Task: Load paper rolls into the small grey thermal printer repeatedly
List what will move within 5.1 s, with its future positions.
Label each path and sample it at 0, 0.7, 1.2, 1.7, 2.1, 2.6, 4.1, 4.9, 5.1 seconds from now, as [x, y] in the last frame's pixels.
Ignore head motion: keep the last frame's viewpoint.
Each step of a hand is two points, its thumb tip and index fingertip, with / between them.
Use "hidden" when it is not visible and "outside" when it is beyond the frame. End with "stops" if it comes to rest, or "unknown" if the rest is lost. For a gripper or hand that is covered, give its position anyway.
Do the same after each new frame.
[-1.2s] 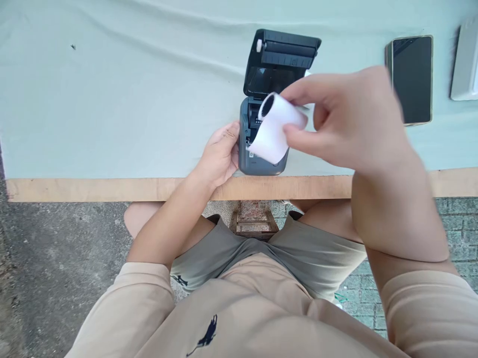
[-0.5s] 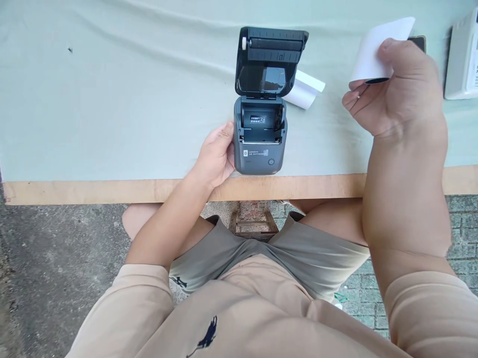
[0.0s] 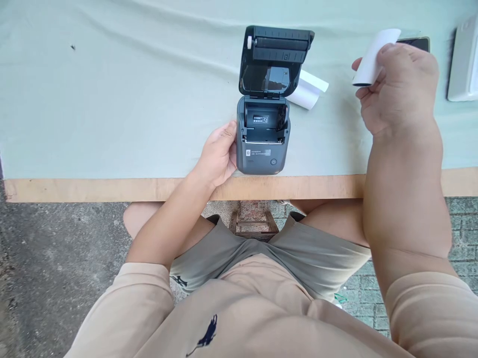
thin paper roll with wide black core: [375, 58] [353, 75] stops
white paper roll with narrow core: [306, 92] [306, 92] [306, 92] [329, 80] [356, 66] [276, 118] [265, 127] stops
right hand: [375, 56]/[371, 56] [333, 104]/[368, 36] [330, 82]/[343, 33] unknown

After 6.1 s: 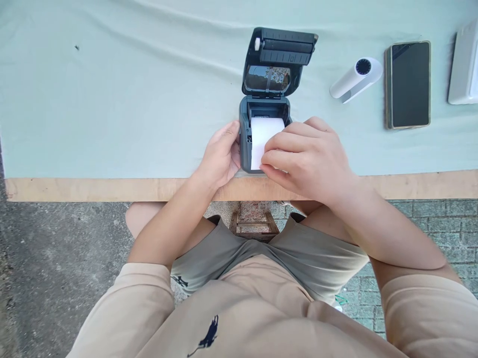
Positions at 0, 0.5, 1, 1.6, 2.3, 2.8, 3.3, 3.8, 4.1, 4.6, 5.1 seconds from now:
left hand: [239, 119]/[245, 130] [264, 146]/[255, 125] [263, 151]/[257, 128] [256, 130]/[258, 126] [253, 127]/[255, 124] [243, 116]/[253, 125] [239, 116]/[249, 128] [241, 117]/[250, 127] [238, 115]/[252, 124] [237, 114]/[253, 122] [235, 118]/[250, 126]
right hand: [263, 153]/[274, 166] [304, 108]/[299, 111] [285, 114]/[272, 102] [265, 136]/[269, 100] [262, 151]/[272, 82] [267, 141]/[270, 90] [283, 125]/[276, 93] [281, 130]/[272, 95] [280, 130]/[271, 95] [280, 129]/[269, 95] [271, 152]/[268, 97]

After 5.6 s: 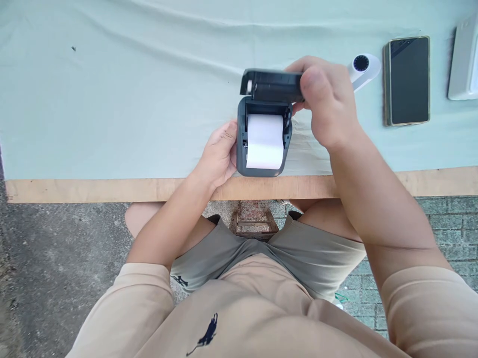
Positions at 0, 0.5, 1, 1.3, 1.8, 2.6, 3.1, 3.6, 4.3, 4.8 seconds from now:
thin paper roll with wide black core: [358, 71] [358, 71] [358, 71] [358, 71] [358, 71] [358, 71] [358, 71] [358, 71] [353, 74] [334, 89]
white paper roll with narrow core: [265, 131] [266, 130] [266, 132] [267, 133] [323, 82] [333, 65] [312, 85] stops
right hand: [298, 60]/[289, 101] outside/[325, 54] [268, 131]/[266, 131] [271, 131]/[271, 132] [316, 92]/[320, 89] [308, 79]/[331, 68] [304, 101]/[305, 84] [302, 104]/[315, 72] [341, 107]/[361, 46] unknown

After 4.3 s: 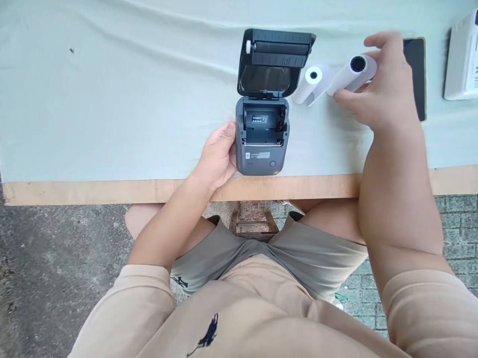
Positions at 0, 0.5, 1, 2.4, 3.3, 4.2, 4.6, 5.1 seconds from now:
thin paper roll with wide black core: [350, 76] [331, 90] [296, 118] [262, 133] [261, 130] [262, 131] hidden hidden
left hand: [232, 120]/[246, 126] [233, 119]/[245, 125] [233, 119]/[247, 126] [233, 118]/[242, 130] [251, 129]/[250, 123] [257, 147]/[249, 125] [257, 142]/[251, 124] [251, 129]/[252, 127]

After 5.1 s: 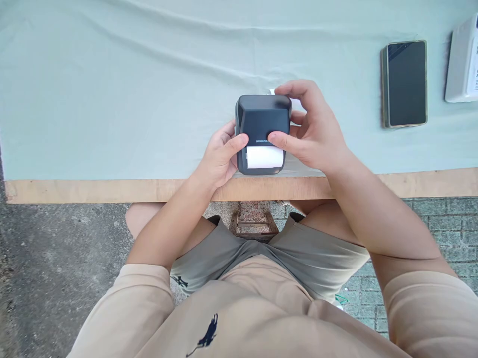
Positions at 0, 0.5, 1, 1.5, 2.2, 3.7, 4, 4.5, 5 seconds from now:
thin paper roll with wide black core: hidden hidden hidden hidden hidden [266, 131] [268, 136] [285, 110] [350, 81]
left hand: [252, 129]/[253, 127] [244, 120]/[252, 125] [237, 113]/[249, 125] [234, 113]/[249, 123] [234, 120]/[246, 130] [237, 121]/[247, 129] [241, 124]/[250, 131] [236, 120]/[246, 130] [236, 119]/[247, 128]
right hand: [266, 137]/[270, 97] [269, 132]/[270, 96] [264, 160]/[267, 87] [265, 154]/[261, 94] [262, 152]/[257, 95] [275, 128]/[276, 132] [265, 136]/[273, 137] [299, 126]/[287, 123] [334, 90]/[324, 85]

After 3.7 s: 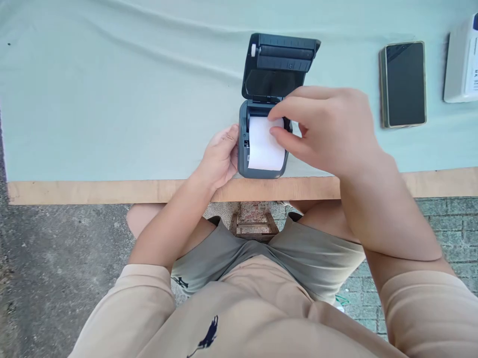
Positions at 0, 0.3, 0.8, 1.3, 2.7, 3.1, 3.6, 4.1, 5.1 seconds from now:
thin paper roll with wide black core: [266, 132] [268, 136] [286, 116] [350, 89] [347, 81] [344, 81] [350, 79] stops
white paper roll with narrow core: [295, 99] [295, 99] [295, 99] [295, 99] [295, 99] [295, 99] [294, 103] [352, 55] [271, 120]
right hand: [275, 129]/[276, 132] [265, 137]/[273, 137] [299, 127]/[287, 124] [333, 92]/[323, 86] [333, 97]/[343, 61] [331, 107]/[356, 40] [289, 114]/[287, 106] [334, 87]/[339, 73] [259, 121]/[255, 115]

